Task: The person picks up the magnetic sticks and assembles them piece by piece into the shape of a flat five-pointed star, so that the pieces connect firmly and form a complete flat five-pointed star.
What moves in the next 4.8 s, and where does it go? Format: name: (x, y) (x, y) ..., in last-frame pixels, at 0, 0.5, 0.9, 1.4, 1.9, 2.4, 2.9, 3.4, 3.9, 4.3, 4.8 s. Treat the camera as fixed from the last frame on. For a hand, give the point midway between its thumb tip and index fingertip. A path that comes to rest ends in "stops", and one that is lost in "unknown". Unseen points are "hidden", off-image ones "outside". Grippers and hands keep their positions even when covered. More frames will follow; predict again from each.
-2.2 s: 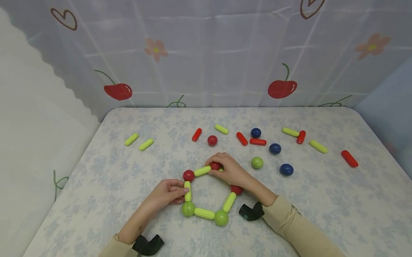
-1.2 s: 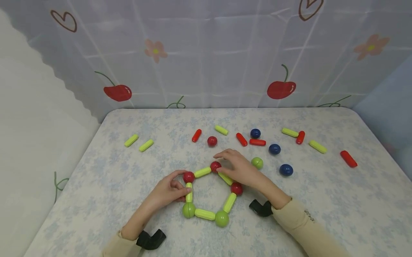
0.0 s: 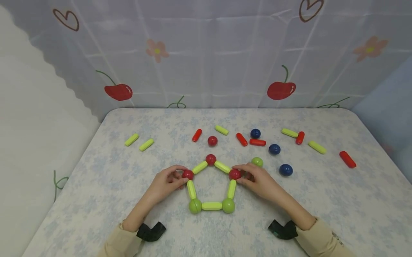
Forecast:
lime green magnetic stick: (147, 145) (147, 145) (147, 145) (151, 149) (168, 164) (181, 162) (183, 162) stops
left hand: (190, 176) (178, 165) (148, 143) (154, 150) (171, 163) (180, 157) (184, 158) (186, 162) (186, 162) (184, 151) (199, 136)
right hand: (236, 175) (237, 175) (236, 175) (236, 175) (237, 175) (237, 175) (236, 174) (234, 172) (218, 164) stops

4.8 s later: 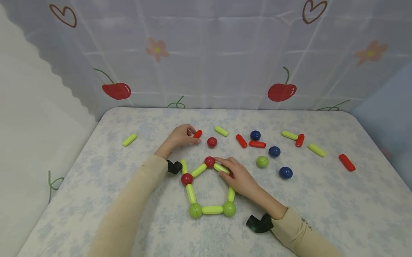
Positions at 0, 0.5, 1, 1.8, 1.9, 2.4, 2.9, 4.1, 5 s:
red magnetic stick: (197, 136) (192, 142) (195, 153) (198, 157) stops
red magnetic ball: (212, 142) (212, 142) (212, 142) (212, 142) (212, 142) (212, 142) (213, 142) (184, 150) (186, 152)
left hand: (199, 137) (192, 142) (195, 152) (197, 156) (197, 156) (200, 136) (216, 140) (187, 149) (189, 151)

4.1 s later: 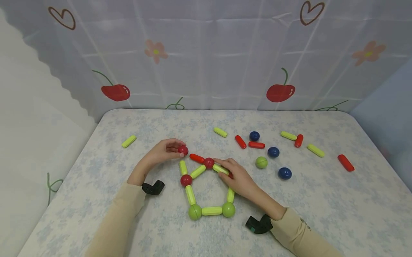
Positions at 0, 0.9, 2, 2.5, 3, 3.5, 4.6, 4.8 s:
left hand: (187, 150) (188, 152) (185, 154) (186, 153) (189, 156) (188, 158) (186, 156) (184, 158)
right hand: (217, 167) (212, 163) (209, 163) (209, 163) (209, 164) (209, 164) (233, 178) (233, 176)

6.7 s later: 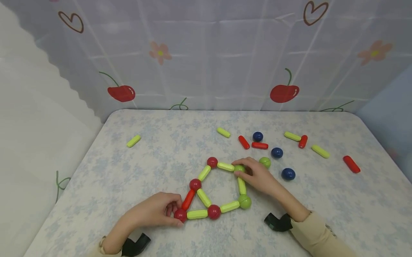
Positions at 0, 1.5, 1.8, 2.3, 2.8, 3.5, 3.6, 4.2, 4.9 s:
lime green magnetic stick: (134, 141) (136, 142) (144, 146) (172, 160) (189, 170) (190, 171) (190, 171) (187, 176) (187, 176)
left hand: (183, 220) (137, 142) (146, 145) (175, 157) (193, 166) (193, 169) (193, 169) (189, 174) (209, 130)

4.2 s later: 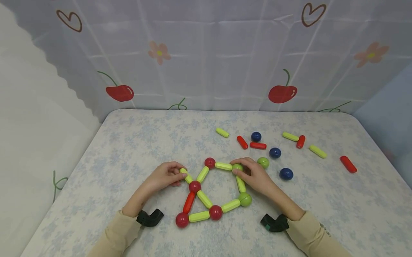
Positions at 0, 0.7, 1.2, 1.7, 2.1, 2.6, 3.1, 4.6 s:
lime green magnetic stick: (222, 133) (222, 133) (222, 132) (219, 133) (203, 140) (194, 161) stops
left hand: (188, 174) (208, 130) (224, 133) (218, 135) (202, 144) (194, 163) (195, 163) (231, 129)

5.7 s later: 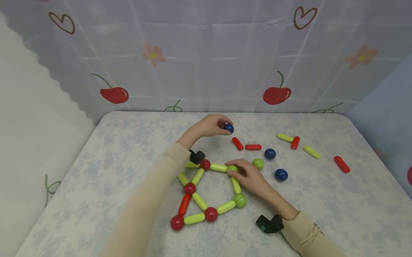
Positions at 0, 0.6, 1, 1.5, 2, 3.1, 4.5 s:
blue magnetic ball: (228, 128) (173, 160) (174, 164) (176, 166) (178, 165) (177, 166) (173, 167)
left hand: (233, 130) (177, 160) (178, 165) (181, 167) (184, 169) (184, 178) (180, 170)

